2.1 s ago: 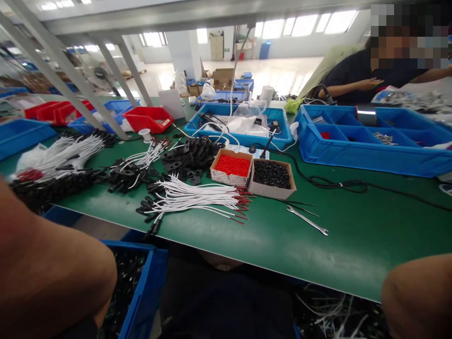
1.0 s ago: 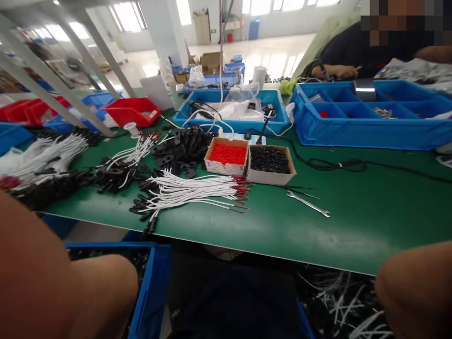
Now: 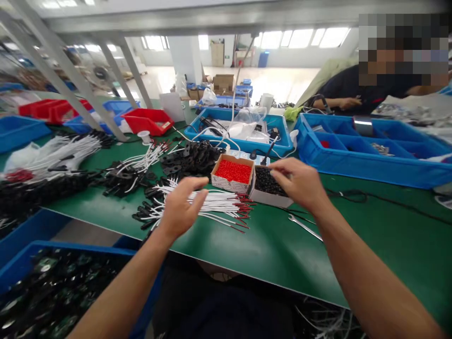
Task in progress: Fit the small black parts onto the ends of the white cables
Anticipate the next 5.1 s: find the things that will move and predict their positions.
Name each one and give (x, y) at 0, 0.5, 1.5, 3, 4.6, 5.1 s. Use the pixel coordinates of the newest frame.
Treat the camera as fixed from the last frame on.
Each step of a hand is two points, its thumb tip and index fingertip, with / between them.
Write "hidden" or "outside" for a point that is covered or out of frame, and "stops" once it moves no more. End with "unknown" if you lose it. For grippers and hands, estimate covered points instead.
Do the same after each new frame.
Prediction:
flat black plastic bracket: hidden hidden (240, 155) (213, 208) (178, 207) (178, 207)
white cable with black connector: hidden hidden hidden (185, 204) (196, 203) (194, 202)
left hand: (202, 200)/(204, 194) (209, 200)/(209, 196) (205, 199)/(208, 195) (211, 204)/(216, 200) (223, 217)/(230, 207) unknown
right hand: (270, 179)/(268, 175) (216, 173)/(211, 165) (242, 156)/(240, 153) (215, 216)/(211, 213) (266, 184)/(265, 184) (265, 184)/(265, 186)

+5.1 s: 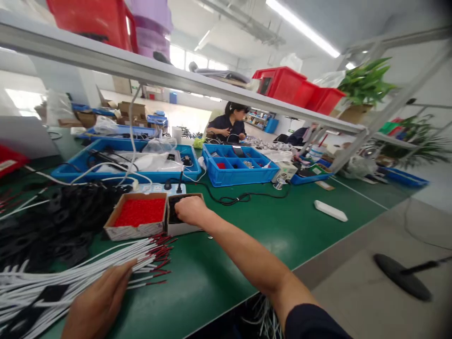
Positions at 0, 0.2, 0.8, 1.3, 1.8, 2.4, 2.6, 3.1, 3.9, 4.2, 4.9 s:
white cable with black connector: (54, 289) (50, 290) (39, 293) (45, 293) (51, 290) (51, 289) (50, 292) (44, 292) (30, 297) (35, 296) (48, 290)
small black cap: hidden hidden (144, 249) (135, 257) (130, 268) (131, 273) (130, 276) hidden hidden hidden hidden
small red plastic insert: hidden hidden hidden hidden hidden hidden hidden hidden (130, 214) (144, 250) (146, 250)
right hand: (177, 211)/(178, 212) (178, 211)/(178, 211) (146, 252)/(146, 247) (137, 260)/(140, 254) (135, 269)/(132, 267) (137, 271)/(136, 272) (134, 277)/(134, 277) (136, 222)/(131, 217) (133, 216)/(131, 214) (145, 252)/(149, 247) (149, 252)/(150, 250)

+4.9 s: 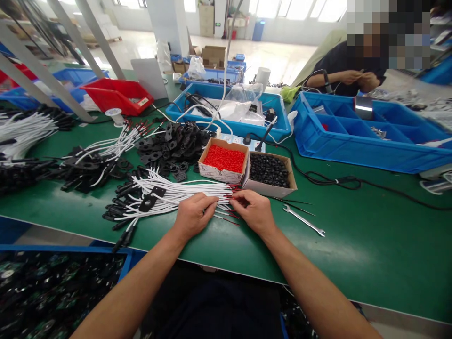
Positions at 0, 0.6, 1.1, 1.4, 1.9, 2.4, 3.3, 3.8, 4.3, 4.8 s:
white cable with black connector: (172, 195) (173, 195) (176, 196) (176, 195) (176, 195) (175, 195) (145, 176) (95, 136) hidden hidden
left hand: (215, 205)/(219, 201) (216, 206)/(217, 206) (217, 211)/(225, 204) (216, 207)/(220, 199) (218, 206)/(219, 206) (217, 206)/(215, 208) (168, 188)/(174, 185) (92, 129)/(84, 118) (149, 162)/(145, 162) (210, 208)/(216, 202)
right hand: (232, 201)/(232, 199) (232, 204)/(237, 205) (226, 206)/(231, 207) (226, 207)/(225, 206) (227, 205)/(228, 206) (222, 207)/(224, 208) (238, 196)/(239, 191) (234, 197)/(235, 184) (235, 199)/(233, 188) (227, 213)/(228, 206)

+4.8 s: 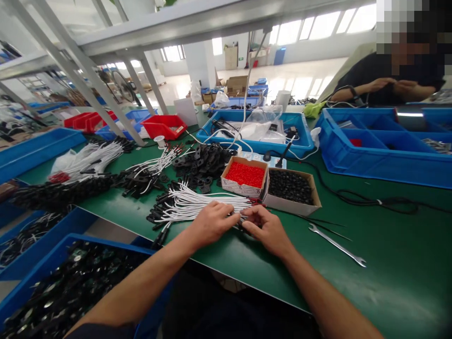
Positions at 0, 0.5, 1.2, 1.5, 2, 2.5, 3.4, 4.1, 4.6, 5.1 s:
flat black plastic bracket: (241, 221) (254, 210) (260, 207) (263, 207) (264, 205) (262, 205) (262, 207) (247, 209) (220, 198) (210, 192)
white cable with black connector: hidden hidden hidden hidden (224, 198) (226, 198) (230, 207) (217, 208) (226, 201) (214, 199)
left hand: (231, 216)/(236, 212) (228, 206)/(229, 198) (225, 194)/(223, 195) (224, 192)/(221, 193) (222, 202)/(224, 201) (226, 205)/(228, 204) (227, 212)/(229, 212) (244, 217)/(245, 200) (217, 199)/(222, 194) (244, 214)/(251, 206)
right hand: (245, 222)/(247, 217) (256, 211)/(260, 210) (265, 205)/(265, 204) (268, 203)/(266, 202) (272, 201)/(267, 197) (272, 202)/(266, 197) (270, 201)/(266, 197) (250, 216)/(251, 207) (262, 206)/(259, 203) (267, 203)/(260, 200)

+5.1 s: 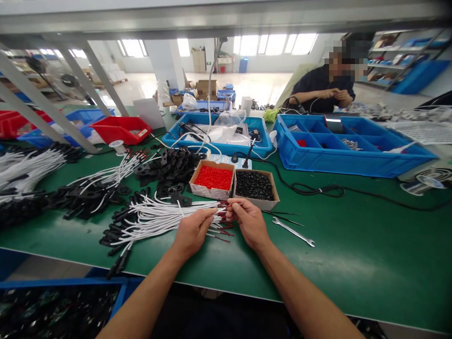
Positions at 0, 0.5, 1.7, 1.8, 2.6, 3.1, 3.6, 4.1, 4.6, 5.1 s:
white cable with black connector: (180, 209) (178, 215) (172, 216) (172, 217) (172, 216) (173, 216) (173, 215) (174, 215) (178, 214) (183, 214)
small black cap: hidden hidden hidden hidden (224, 213) (224, 217) (225, 219) (225, 220) (220, 225) (223, 232)
left hand: (213, 219)/(219, 211) (219, 223)/(222, 222) (211, 219)/(208, 227) (212, 220)/(209, 228) (210, 219)/(211, 224) (213, 221)/(214, 226) (214, 222)/(216, 227) (216, 223)/(217, 229) (216, 226)/(218, 217) (219, 232)/(218, 234)
right hand: (233, 206)/(228, 203) (221, 220)/(219, 218) (243, 186)/(242, 183) (240, 187)/(240, 184) (226, 215)/(225, 208) (223, 221)/(225, 216) (225, 223)/(227, 217) (224, 225)/(226, 219) (224, 228)/(222, 226) (222, 233)/(221, 230)

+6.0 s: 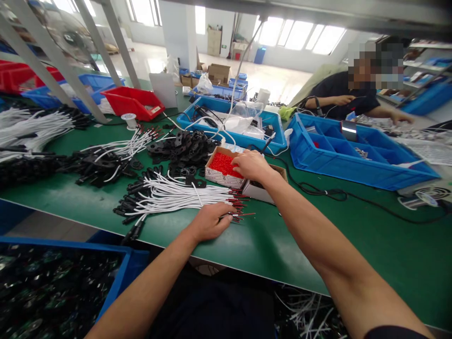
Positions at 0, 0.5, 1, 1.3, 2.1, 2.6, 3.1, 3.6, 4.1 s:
small red plastic insert: hidden hidden (250, 194) (247, 198) (240, 205) (238, 206) stops
left hand: (231, 218)/(238, 214) (232, 214)/(236, 211) (230, 209)/(232, 207) (229, 207)/(230, 207) (230, 205)/(232, 206) (232, 206)/(235, 206) (233, 209)/(235, 210) (230, 210)/(232, 207) (233, 211)/(235, 206)
right hand: (236, 169)/(237, 170) (236, 166)/(236, 167) (252, 189)/(250, 196) (252, 194)/(247, 202) (244, 204)/(243, 197) (242, 207)/(242, 198) (239, 209)/(239, 201) (238, 209)/(239, 209) (238, 209)/(238, 207)

